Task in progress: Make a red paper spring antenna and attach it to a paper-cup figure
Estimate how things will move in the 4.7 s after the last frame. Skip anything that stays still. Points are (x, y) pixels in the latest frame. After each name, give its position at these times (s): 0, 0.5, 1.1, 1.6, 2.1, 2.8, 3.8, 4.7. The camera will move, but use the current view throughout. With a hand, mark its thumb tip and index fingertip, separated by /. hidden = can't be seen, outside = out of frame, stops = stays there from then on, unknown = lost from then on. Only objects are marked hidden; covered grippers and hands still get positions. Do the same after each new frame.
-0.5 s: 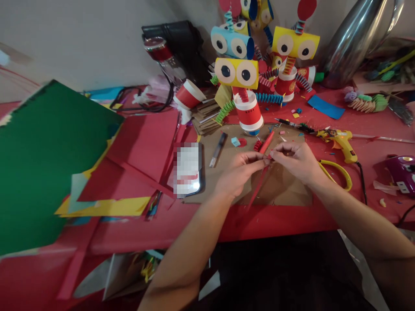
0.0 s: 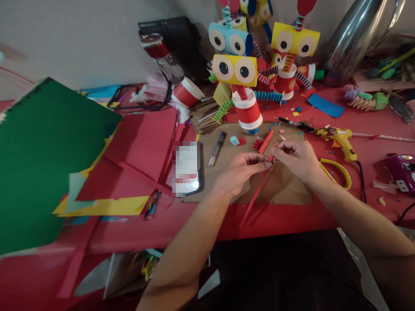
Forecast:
long red paper strip: (257, 191) (267, 174) (271, 161) (286, 147) (270, 156) (241, 144) (262, 164) (263, 148)
left hand: (276, 167)/(270, 162) (277, 169)/(272, 164) (279, 171)/(274, 170) (273, 182)/(270, 183) (280, 168)/(275, 167) (247, 141)/(241, 146) (265, 151)/(260, 152) (270, 151)/(269, 148)
right hand: (272, 149)/(274, 159) (275, 144)/(279, 156) (270, 144)/(277, 156) (294, 124)/(293, 135) (267, 143)/(271, 159) (264, 160)/(263, 167) (266, 161)/(257, 168) (268, 159)/(266, 163)

